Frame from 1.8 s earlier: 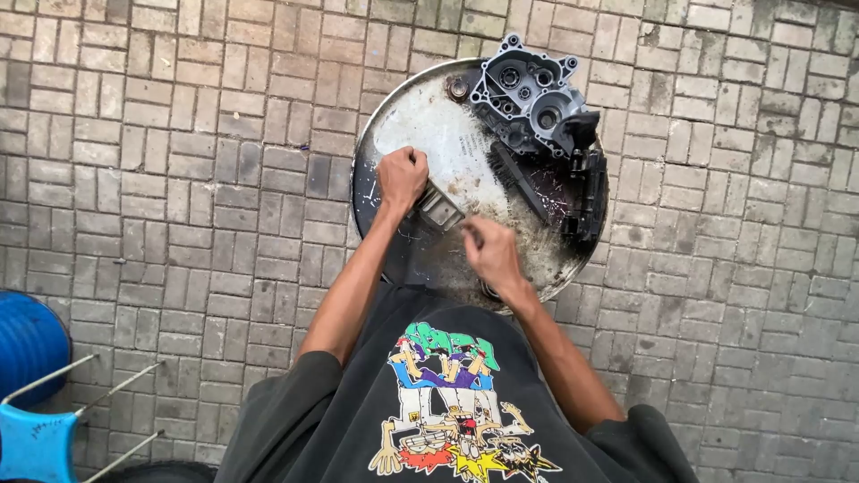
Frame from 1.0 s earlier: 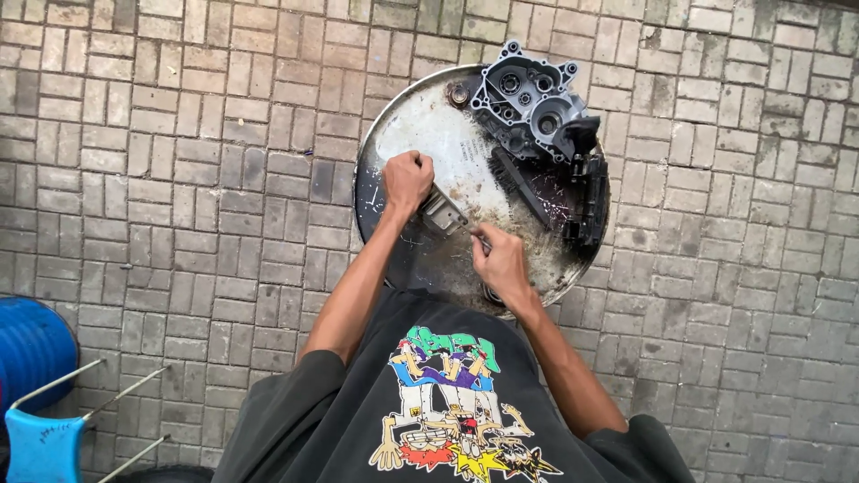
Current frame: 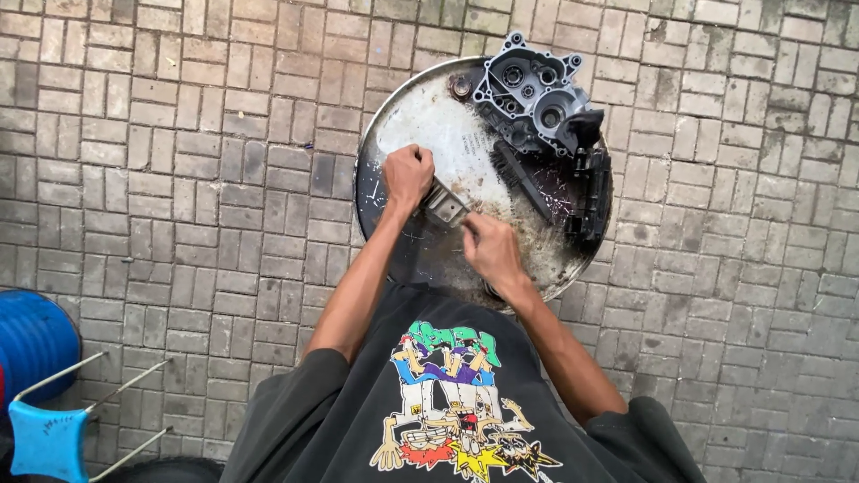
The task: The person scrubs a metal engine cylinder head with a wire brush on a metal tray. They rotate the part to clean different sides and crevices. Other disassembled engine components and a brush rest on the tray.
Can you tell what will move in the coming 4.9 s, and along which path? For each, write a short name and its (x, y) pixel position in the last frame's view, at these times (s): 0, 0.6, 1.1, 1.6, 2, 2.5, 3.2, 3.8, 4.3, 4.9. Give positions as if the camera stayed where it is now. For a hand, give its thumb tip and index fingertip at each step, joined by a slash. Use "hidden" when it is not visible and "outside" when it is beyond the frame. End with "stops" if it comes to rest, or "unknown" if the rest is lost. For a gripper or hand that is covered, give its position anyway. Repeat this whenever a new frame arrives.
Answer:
right hand: (463, 233)/(461, 229) (459, 231)/(455, 228) (459, 229)/(455, 225) (457, 227)/(454, 224) (467, 218)/(465, 214) (466, 216)/(465, 213) (466, 219)/(465, 214) (453, 230)/(453, 224) (456, 228)/(456, 223) (458, 223)/(457, 218)

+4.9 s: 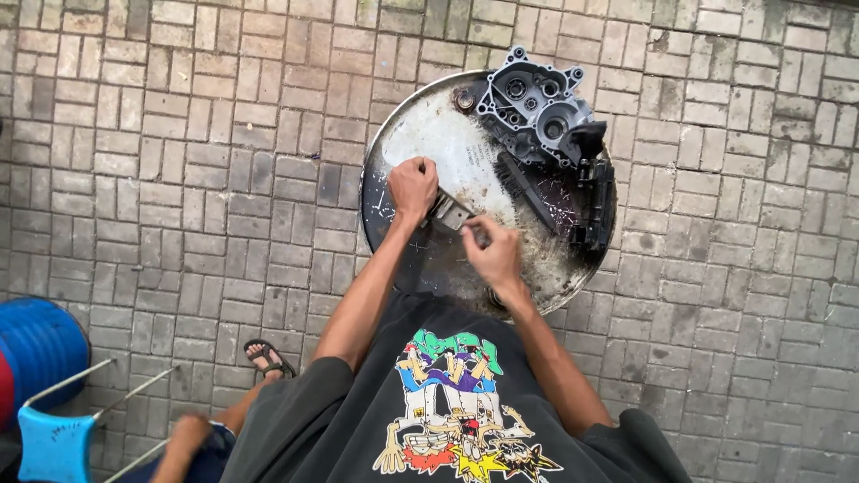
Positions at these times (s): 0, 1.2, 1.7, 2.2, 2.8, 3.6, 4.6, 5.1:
right hand: (462, 234)/(461, 229) (464, 238)/(463, 233) (463, 238)/(464, 233) (456, 250)/(456, 245) (481, 226)/(483, 216) (464, 217)/(460, 213) stops

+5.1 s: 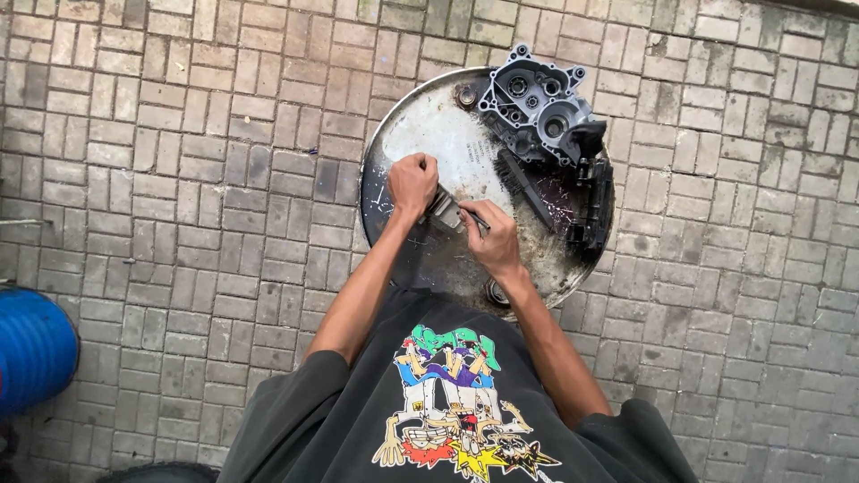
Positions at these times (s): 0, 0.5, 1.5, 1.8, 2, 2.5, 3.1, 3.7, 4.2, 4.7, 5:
thin metal scraping tool: (472, 215) (473, 213) (472, 219) (473, 219) (468, 227) (472, 223) (466, 231) (482, 229) (477, 235) (486, 227) (478, 235)
right hand: (463, 211)/(459, 209) (463, 208)/(459, 206) (459, 213)/(457, 209) (460, 218)/(455, 215) (454, 223)/(451, 221) (461, 221)/(458, 218) (455, 228)/(450, 224) (472, 228)/(471, 223) (465, 231)/(464, 226) (475, 222)/(475, 219) (465, 232)/(463, 228)

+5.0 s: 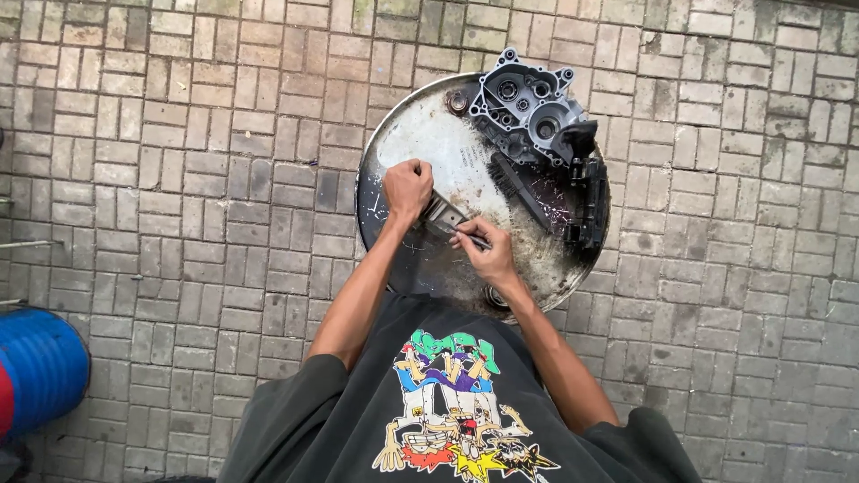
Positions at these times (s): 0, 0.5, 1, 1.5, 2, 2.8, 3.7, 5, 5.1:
thin metal scraping tool: (472, 237) (477, 233) (478, 240) (478, 246) (488, 237) (490, 239) (483, 256) (487, 250) (492, 243)
right hand: (459, 235)/(457, 231) (467, 229)/(466, 225) (462, 240)/(461, 238) (465, 248)/(464, 243) (478, 237)/(477, 235) (478, 239)/(477, 236) (471, 256)/(473, 254) (473, 250)/(475, 251) (482, 243)/(483, 241)

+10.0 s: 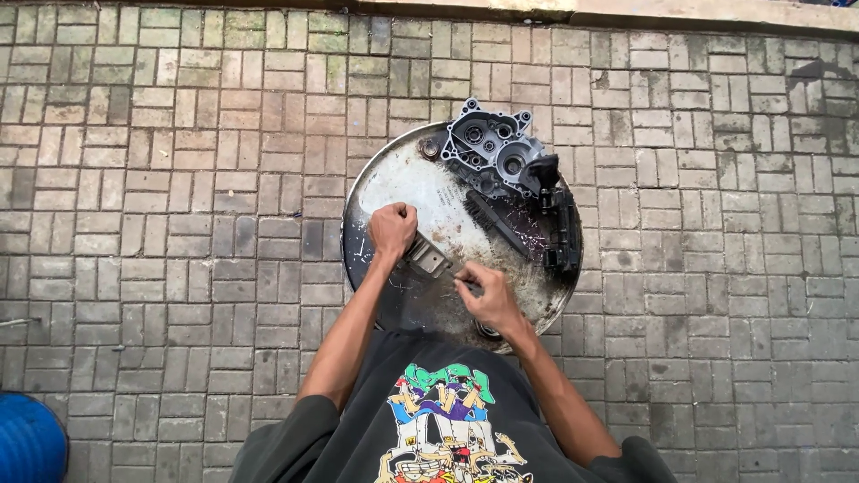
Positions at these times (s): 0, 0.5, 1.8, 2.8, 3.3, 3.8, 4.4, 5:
right hand: (457, 284)/(458, 284) (463, 278)/(464, 279) (465, 278)/(467, 278) (473, 279)/(470, 269) (460, 281)/(461, 280) (458, 278)/(459, 278) (458, 286)/(457, 286) (460, 291)/(455, 285)

